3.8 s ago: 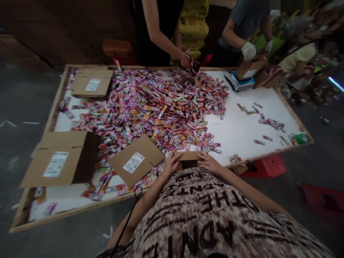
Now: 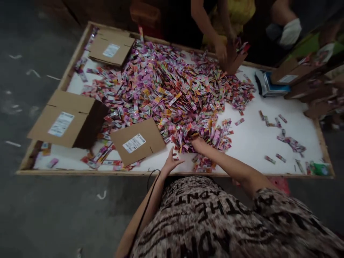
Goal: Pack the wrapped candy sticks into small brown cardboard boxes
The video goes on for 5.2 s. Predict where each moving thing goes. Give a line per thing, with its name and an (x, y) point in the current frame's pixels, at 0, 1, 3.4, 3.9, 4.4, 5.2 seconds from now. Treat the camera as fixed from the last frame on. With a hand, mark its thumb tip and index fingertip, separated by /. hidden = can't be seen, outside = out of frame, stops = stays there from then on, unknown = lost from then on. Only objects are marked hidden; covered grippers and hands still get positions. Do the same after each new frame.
small brown cardboard box: (185, 145) (197, 145) (260, 112) stops
small brown cardboard box: (138, 141) (138, 141) (163, 155) (178, 156) (176, 158) (168, 162)
handful of wrapped candy sticks: (183, 135) (198, 145) hidden hidden hidden hidden
left hand: (186, 160)/(177, 149) (196, 146)/(194, 145) (143, 160)/(146, 155) (159, 161)/(156, 147) (160, 167)/(164, 152) (162, 162)/(153, 146)
right hand: (193, 144)/(188, 141) (199, 159)/(195, 146) unknown

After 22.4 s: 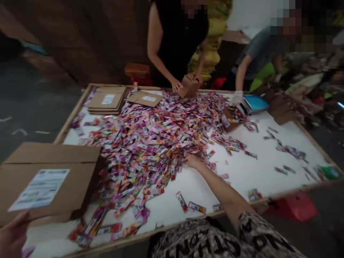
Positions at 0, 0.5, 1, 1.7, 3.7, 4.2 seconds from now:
small brown cardboard box: hidden (197, 181) (201, 194) (200, 208) hidden (195, 174)
handful of wrapped candy sticks: hidden hidden hidden hidden (188, 166) (196, 160)
right hand: (186, 165)/(183, 164) (213, 169)/(213, 163) (214, 188)/(211, 178) (209, 214)/(207, 210) (194, 171)/(192, 168) (201, 163)/(201, 155)

